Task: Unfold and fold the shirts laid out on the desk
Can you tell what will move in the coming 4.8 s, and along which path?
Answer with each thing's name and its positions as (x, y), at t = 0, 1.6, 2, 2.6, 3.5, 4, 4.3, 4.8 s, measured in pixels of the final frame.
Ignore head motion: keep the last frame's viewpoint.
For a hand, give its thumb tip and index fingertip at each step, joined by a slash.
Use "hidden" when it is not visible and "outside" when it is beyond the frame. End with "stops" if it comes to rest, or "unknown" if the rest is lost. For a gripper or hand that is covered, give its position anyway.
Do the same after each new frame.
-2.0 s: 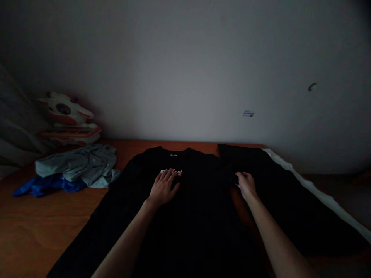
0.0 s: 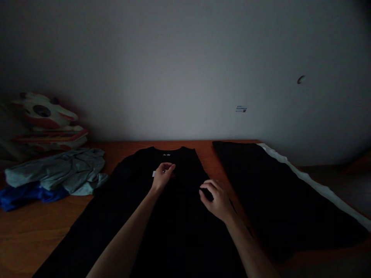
left hand: (174, 165)/(171, 165) (191, 157)/(190, 157) unknown
right hand: (202, 191)/(200, 190) (215, 190)/(210, 183) (220, 188)/(215, 180) (219, 183)/(214, 182) (217, 186)/(211, 183) (196, 169)/(199, 163) (186, 170)/(192, 165) (163, 175)/(164, 166)

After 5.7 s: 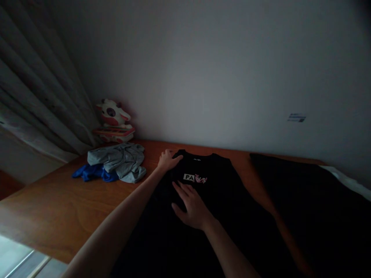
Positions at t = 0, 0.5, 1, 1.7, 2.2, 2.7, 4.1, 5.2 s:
left hand: (180, 157)/(173, 152) (185, 164)/(181, 158) unknown
right hand: (173, 207)/(172, 184) (176, 207)/(173, 183) (189, 185)/(191, 172) (193, 188)/(193, 179) (192, 189)/(191, 183) (192, 189)/(191, 184) (192, 189)/(190, 186) (216, 173)/(219, 165)

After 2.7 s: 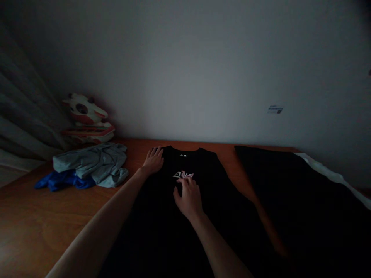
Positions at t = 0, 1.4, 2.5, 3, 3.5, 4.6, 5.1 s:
left hand: (163, 159)/(163, 151) (172, 172)/(172, 164) (172, 178)/(171, 168) (172, 178)/(171, 168) (175, 175)/(173, 165) (128, 209)/(127, 203) (116, 228)/(119, 218)
right hand: (177, 188)/(177, 182) (177, 188)/(176, 185) (202, 168)/(205, 160) (197, 169)/(203, 161) (198, 167)/(204, 158) (267, 248)/(266, 234) (273, 269)/(272, 260)

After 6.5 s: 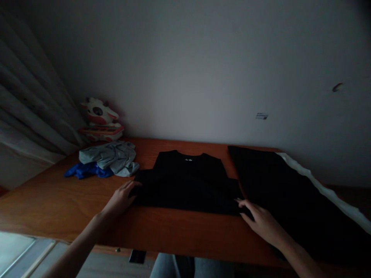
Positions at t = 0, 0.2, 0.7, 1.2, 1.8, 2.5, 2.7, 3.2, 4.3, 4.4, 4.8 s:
black printed T-shirt: (188, 185) (189, 201) (190, 206) (190, 204) (190, 201) (190, 201) (190, 201) (190, 201) (253, 194) (317, 198) (326, 205)
left hand: (134, 196)/(141, 187) (123, 212)/(134, 203) (145, 156)/(142, 157) (146, 160)/(141, 157) (158, 186)/(162, 177) (177, 206)/(183, 193) (189, 195)/(189, 181) (158, 172)/(156, 165) (190, 137)/(185, 138) (234, 117)/(226, 116) (267, 174)/(266, 171)
right hand: (242, 212)/(238, 209) (252, 226)/(247, 221) (239, 167)/(240, 168) (231, 173)/(233, 173) (222, 194)/(223, 182) (198, 203)/(198, 190) (191, 196)/(191, 183) (219, 180)/(225, 173) (269, 199)/(270, 197) (305, 199)/(309, 200) (334, 233)/(338, 235)

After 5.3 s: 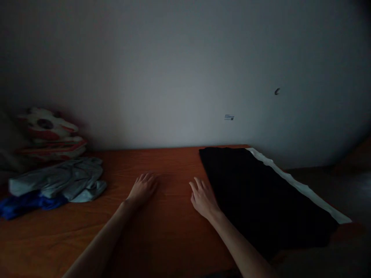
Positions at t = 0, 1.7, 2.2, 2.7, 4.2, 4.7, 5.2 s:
grey shirt: (65, 178) (79, 199) (85, 200) (153, 180) (173, 172) (171, 175) (169, 178)
blue printed shirt: (29, 204) (29, 204) (29, 204) (97, 206) (62, 210) stops
left hand: (156, 182)/(158, 178) (154, 197)/(151, 203) (145, 185)/(149, 198) (150, 193)/(153, 173) (152, 185)/(151, 177) (152, 186)/(147, 172) (148, 179)/(148, 178)
right hand: (193, 193)/(189, 185) (178, 179)/(180, 178) (154, 206)/(154, 198) (193, 171)/(206, 165) (187, 172)/(190, 164) unknown

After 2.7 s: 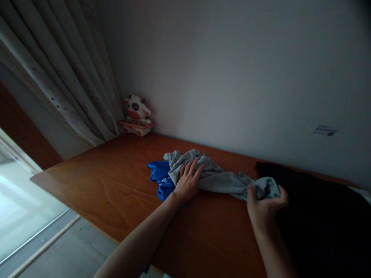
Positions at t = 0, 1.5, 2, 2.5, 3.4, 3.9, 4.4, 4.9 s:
grey shirt: (212, 177) (234, 177) (231, 179) (228, 182) (216, 176) (212, 171) (207, 171) (214, 173)
blue printed shirt: (162, 179) (139, 171) stops
left hand: (199, 187)/(207, 169) (201, 180)/(201, 171) (202, 181)/(198, 165) (201, 173)/(200, 172) (219, 207)/(218, 182) (187, 164)/(188, 158) (195, 183)/(192, 160) (184, 165)/(182, 157)
right hand: (256, 185)/(278, 184) (247, 184)/(249, 175) unknown

